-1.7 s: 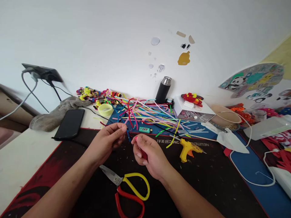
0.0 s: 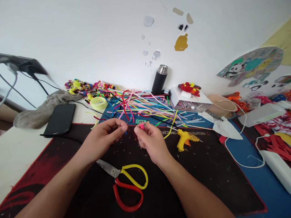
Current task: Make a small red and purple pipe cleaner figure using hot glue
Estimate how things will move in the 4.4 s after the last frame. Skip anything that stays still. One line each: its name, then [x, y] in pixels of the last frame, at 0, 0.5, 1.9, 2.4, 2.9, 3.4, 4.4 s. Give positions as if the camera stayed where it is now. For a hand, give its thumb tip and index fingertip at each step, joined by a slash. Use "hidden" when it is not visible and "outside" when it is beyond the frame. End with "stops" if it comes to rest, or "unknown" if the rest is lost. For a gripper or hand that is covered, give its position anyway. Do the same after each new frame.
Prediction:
pink lighter: [142, 128] [141, 129] [140, 127] [135, 136] stops
left hand: [130, 125]/[126, 130] [132, 131]/[131, 134] [124, 124]/[121, 127] [126, 124]/[123, 128] [129, 126]/[126, 129] [131, 129]/[129, 132] [135, 131]/[131, 134]
right hand: [132, 127]/[138, 134] [132, 129]/[136, 135] [133, 125]/[138, 133] [124, 136]/[132, 145] [126, 134]/[136, 146] stops

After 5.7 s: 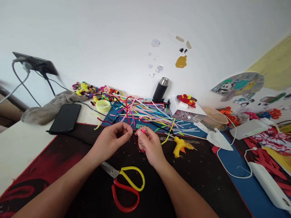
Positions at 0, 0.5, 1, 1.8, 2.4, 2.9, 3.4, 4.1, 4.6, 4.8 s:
pink lighter: [144, 131] [144, 132] [143, 132] [145, 135] [144, 135] [144, 135] [145, 134] [139, 137] [136, 138] [133, 138]
small dark blue and red pipe cleaner piece: [134, 133] [135, 134] [135, 134] [135, 134] [134, 134] [134, 134] [134, 134] [127, 136] [130, 132] [129, 132]
right hand: [136, 130]/[137, 135] [137, 130]/[137, 136] [135, 130]/[138, 136] [136, 133]/[135, 135] [135, 134]/[134, 135] [135, 134]/[134, 135] [137, 131]/[136, 134] [132, 135]/[130, 143] [128, 137]/[128, 144] [129, 137]/[124, 144]

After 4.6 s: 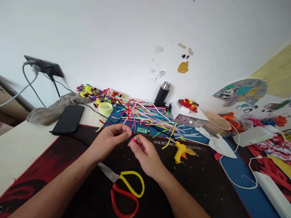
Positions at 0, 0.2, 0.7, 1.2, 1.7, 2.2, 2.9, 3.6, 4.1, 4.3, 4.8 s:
left hand: [136, 132]/[130, 136] [136, 132]/[129, 135] [134, 131]/[129, 135] [135, 133]/[130, 136] [136, 134]/[131, 138] [137, 136]/[132, 139] [137, 137]/[132, 138] [138, 142]/[133, 140] [137, 139]/[131, 139] [137, 137]/[131, 140] [137, 139]/[132, 139]
right hand: [129, 141]/[129, 148] [130, 140]/[125, 148] [130, 141]/[127, 150] [126, 144]/[137, 155] [128, 144]/[137, 156] [129, 143]/[136, 153] [130, 143]/[138, 153] stops

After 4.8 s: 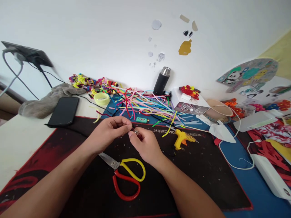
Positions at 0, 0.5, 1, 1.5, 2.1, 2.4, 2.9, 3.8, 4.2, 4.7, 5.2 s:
pink lighter: [137, 133] [137, 133] [137, 134] [137, 134] [137, 134] [137, 134] [136, 134] [136, 133] [136, 133] [141, 129] [144, 125]
right hand: [129, 133]/[138, 142] [128, 134]/[137, 142] [128, 133]/[137, 142] [129, 133]/[137, 142] [129, 133]/[136, 142] [128, 134]/[136, 142] [129, 134]/[135, 142] [130, 133]/[136, 142] [130, 133]/[136, 142] [132, 127]/[140, 138] [135, 124]/[140, 129]

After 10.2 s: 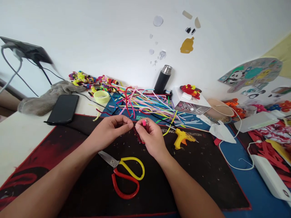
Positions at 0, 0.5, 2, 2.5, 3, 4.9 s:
pink lighter: [145, 124] [144, 124] [144, 124] [143, 124] [143, 124] [136, 129]
right hand: [134, 124]/[136, 128] [134, 124]/[136, 128] [135, 123]/[137, 128] [134, 123]/[137, 129] [134, 122]/[136, 128] [129, 128]/[135, 139]

